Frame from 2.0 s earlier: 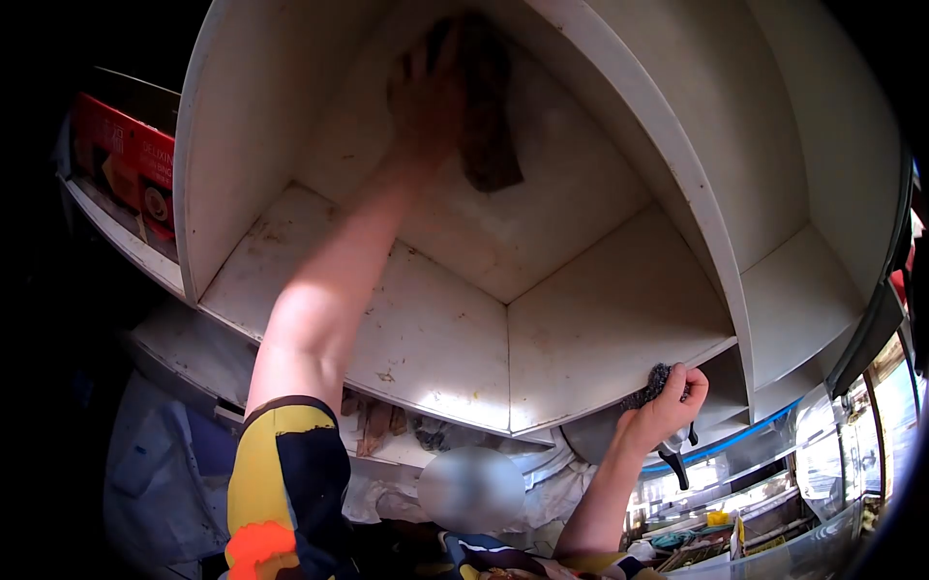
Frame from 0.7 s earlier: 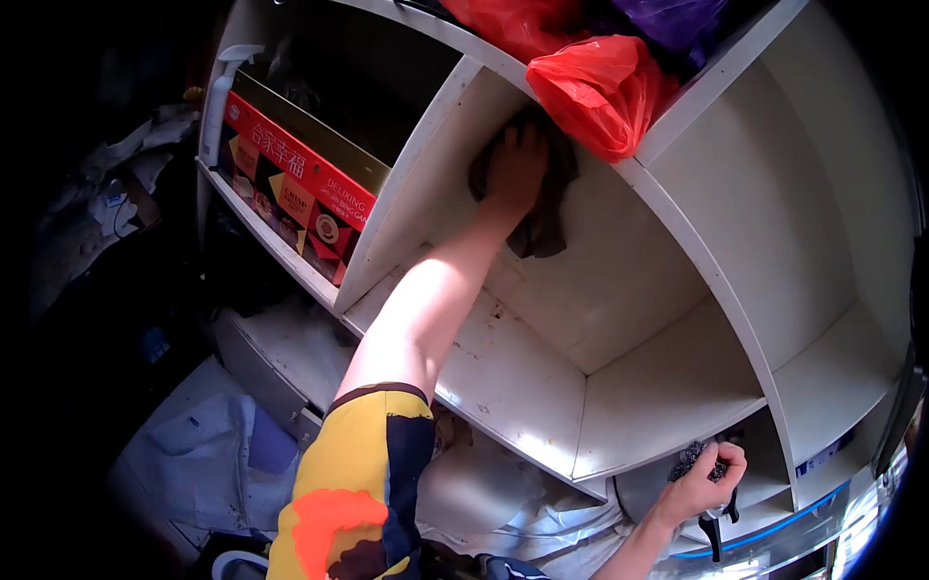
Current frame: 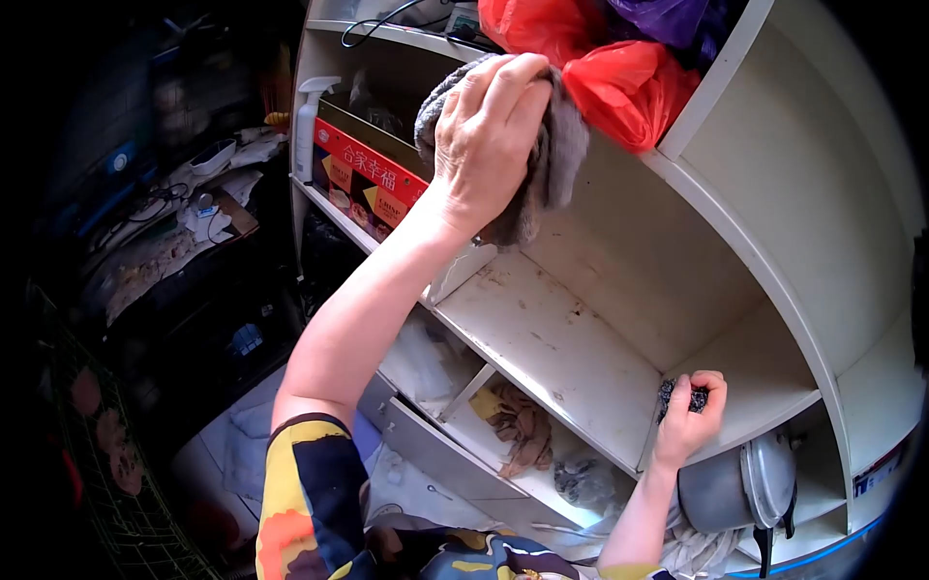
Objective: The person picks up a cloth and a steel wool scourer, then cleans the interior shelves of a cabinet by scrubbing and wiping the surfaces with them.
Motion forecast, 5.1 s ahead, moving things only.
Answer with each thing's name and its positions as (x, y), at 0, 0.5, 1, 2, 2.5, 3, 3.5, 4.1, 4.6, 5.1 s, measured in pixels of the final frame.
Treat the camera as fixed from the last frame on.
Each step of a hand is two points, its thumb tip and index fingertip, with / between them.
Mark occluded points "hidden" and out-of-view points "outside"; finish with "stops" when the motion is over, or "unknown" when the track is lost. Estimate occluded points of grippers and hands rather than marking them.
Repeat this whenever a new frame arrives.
gray cleaning cloth: (530, 145) (448, 298) (506, 157) (534, 142) (597, 253) (612, 186) (693, 320) (711, 307) (755, 348) (733, 407)
steel wool scourer: (679, 397) (664, 403) (635, 394) (597, 402) (603, 400) (599, 400) (600, 397) (602, 401) hidden hidden
left hand: (531, 113)/(543, 88) (443, 298)/(438, 275) (498, 157)/(504, 123) (555, 165)/(542, 117) (588, 190)/(587, 153) (619, 200)/(635, 153) (708, 327)/(729, 305) (707, 316)/(733, 297) (749, 348)/(774, 333) (723, 379)/(751, 375)
right hand: (685, 378)/(693, 385) (670, 384)/(678, 390) (637, 381)/(644, 382) (600, 393)/(603, 392) (602, 395)/(605, 394) (600, 394)/(604, 392) (597, 391)/(601, 389) (600, 397)/(603, 395) (599, 397)/(602, 395) (621, 400)/(607, 382)

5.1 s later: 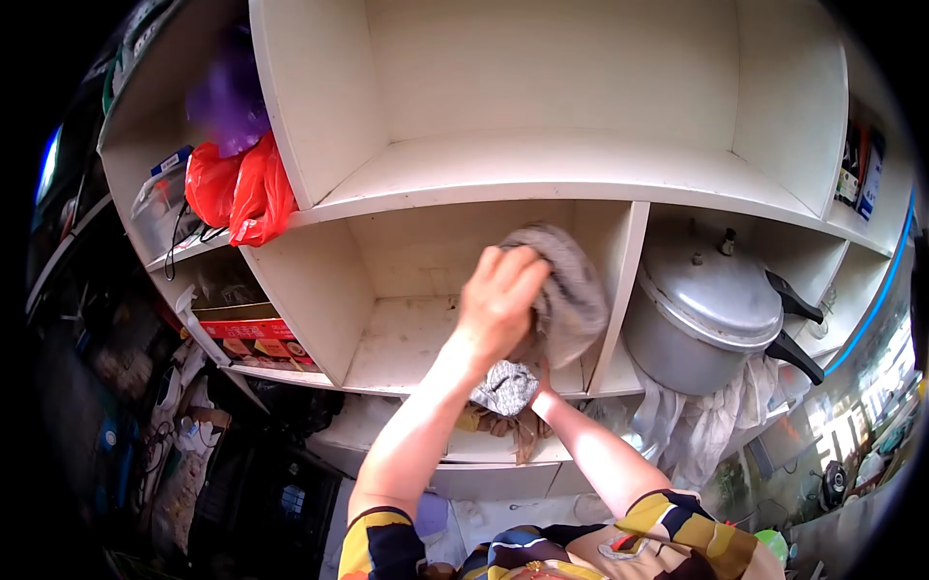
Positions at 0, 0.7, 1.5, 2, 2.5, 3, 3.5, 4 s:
gray cleaning cloth: (555, 297) (423, 355) (426, 339) (398, 367) (360, 284) (519, 274) (388, 273) (535, 253)
left hand: (522, 283)/(544, 258) (435, 344)/(404, 311) (407, 316)/(406, 303) (388, 397)/(373, 363) (337, 274)/(324, 265) (520, 298)/(535, 280) (399, 283)/(387, 264) (534, 269)/(551, 255)
right hand: (531, 345)/(511, 340) (509, 349)/(514, 348) stops

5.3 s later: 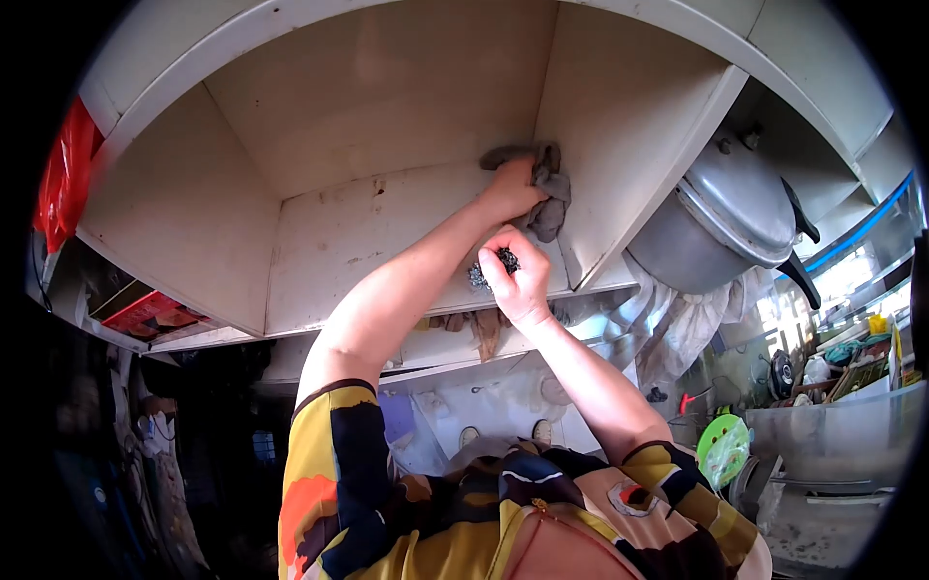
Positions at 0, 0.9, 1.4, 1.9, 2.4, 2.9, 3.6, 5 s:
gray cleaning cloth: (540, 188) (570, 214) (571, 233) (421, 224) (335, 264) (147, 170) (190, 195) (251, 173)
steel wool scourer: (492, 267) (632, 338) (667, 330) (608, 323) (484, 247) (470, 247) (475, 248) (477, 249)
left hand: (542, 202)/(538, 167) (565, 218)/(567, 174) (574, 260)/(585, 222) (421, 220)/(422, 204) (345, 282)/(344, 263) (184, 172)/(183, 158) (222, 188)/(217, 176) (268, 174)/(255, 159)
right hand: (484, 252)/(491, 256) (648, 314)/(648, 306) (688, 307)/(687, 302) (624, 293)/(625, 286) (480, 231)/(484, 228) (454, 246)/(467, 241) (457, 245)/(469, 241) (462, 249)/(474, 243)

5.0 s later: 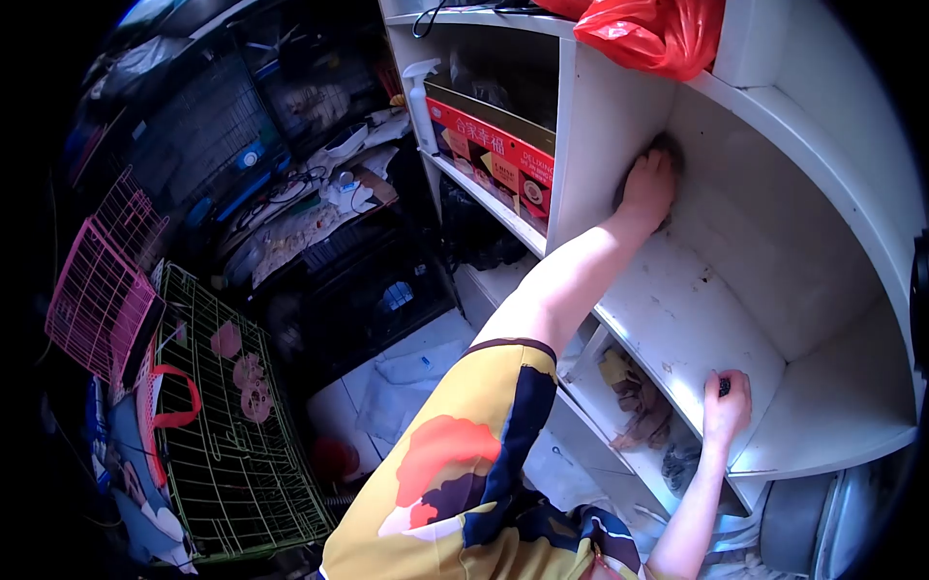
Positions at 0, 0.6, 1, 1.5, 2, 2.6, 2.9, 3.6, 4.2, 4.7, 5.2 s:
gray cleaning cloth: (650, 167) (711, 330) (618, 258) (597, 257) (599, 261) (623, 260) (607, 259) (624, 264) (596, 263) (599, 261) (625, 255)
steel wool scourer: (721, 386) (721, 386) (722, 346) (616, 205) (607, 206) (628, 154) (620, 153) (588, 153) (601, 80) (593, 76) (650, 169)
left hand: (661, 183)/(661, 162) (698, 354)/(718, 333) (611, 294)/(629, 275) (635, 299)/(630, 273) (638, 300)/(647, 272) (640, 304)/(647, 277) (647, 308)/(650, 271) (646, 309)/(643, 286) (648, 306)/(653, 271) (647, 301)/(653, 269) (631, 302)/(643, 286)
right hand: (716, 375)/(724, 380) (712, 383)/(736, 364) (709, 349)/(745, 330) (618, 202)/(623, 189) (608, 205)/(615, 190) (626, 149)/(631, 139) (618, 155)/(622, 140) (592, 160)/(589, 139) (605, 90)/(613, 69) (605, 91)/(603, 63) (658, 166)/(664, 145)

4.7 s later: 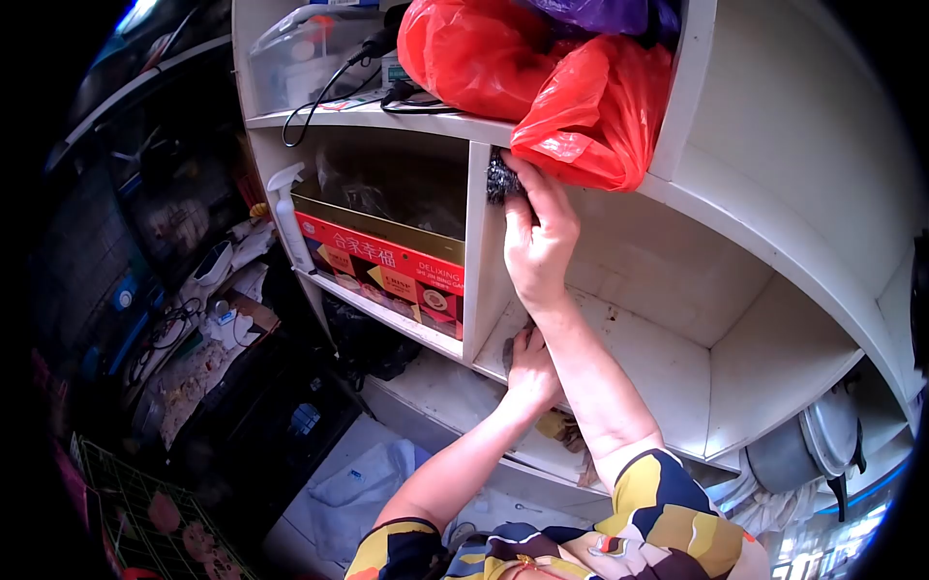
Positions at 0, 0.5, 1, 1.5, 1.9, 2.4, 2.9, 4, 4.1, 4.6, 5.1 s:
gray cleaning cloth: (517, 345) (539, 329) (536, 330) (537, 332) (536, 329) (541, 331) (541, 331) stops
steel wool scourer: (502, 177) (536, 236) (549, 181) (569, 185) (608, 154) (633, 204) (672, 245) (700, 332) (700, 328) (689, 304) (699, 313)
left hand: (575, 364)/(570, 334) (559, 370)/(566, 352) (555, 369)/(561, 356) (555, 367)/(562, 355) (557, 366)/(559, 356) (557, 366)/(561, 357) (555, 367)/(561, 357) stops
right hand: (515, 190)/(514, 161) (544, 231)/(546, 209) (555, 187)/(547, 179) (577, 194)/(569, 185) (610, 168)/(599, 155) (643, 212)/(634, 200) (678, 250)/(674, 239) (698, 334)/(703, 325) (701, 328)/(709, 321) (688, 307)/(702, 298) (694, 308)/(706, 303)

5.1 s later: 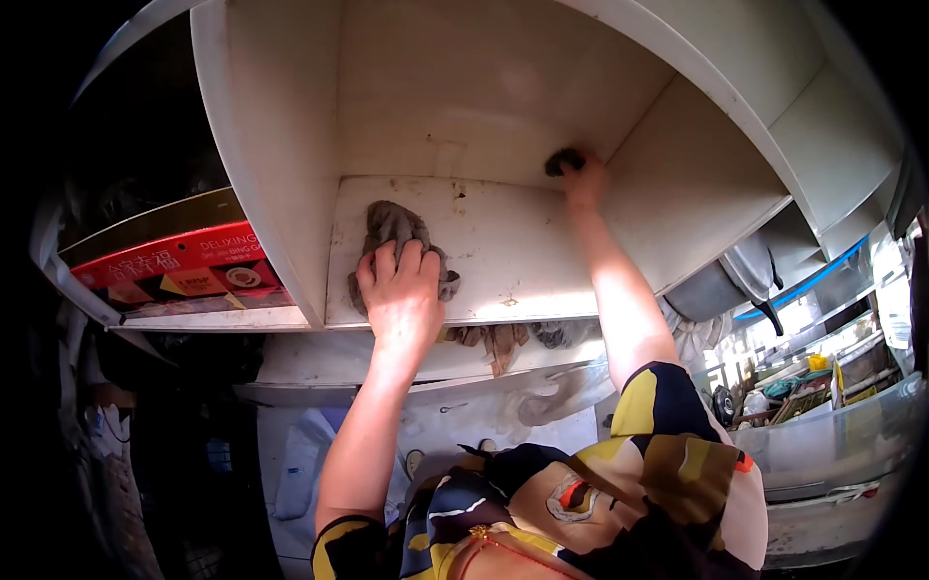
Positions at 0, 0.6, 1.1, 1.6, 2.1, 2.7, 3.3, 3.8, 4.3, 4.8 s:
gray cleaning cloth: (398, 246) (398, 247) (398, 245) (395, 242) (391, 245) (394, 245) (392, 223) (427, 166) (493, 148) (365, 169)
steel wool scourer: (563, 162) (567, 190) (412, 185) (434, 148) (411, 144) (373, 150) (520, 193) (521, 227) stops
left hand: (418, 289)/(427, 265) (418, 289)/(428, 266) (420, 289)/(427, 267) (423, 285)/(426, 271) (422, 286)/(426, 269) (418, 292)/(426, 269) (391, 248)/(397, 208) (443, 190)/(448, 152) (493, 156)/(506, 142) (378, 176)/(361, 165)
right hand: (555, 159)/(568, 151) (572, 188)/(575, 183) (428, 191)/(418, 179) (448, 150)/(442, 135) (427, 144)/(427, 134) (390, 138)/(388, 135) (527, 191)/(532, 179) (527, 229)/(530, 218) stops

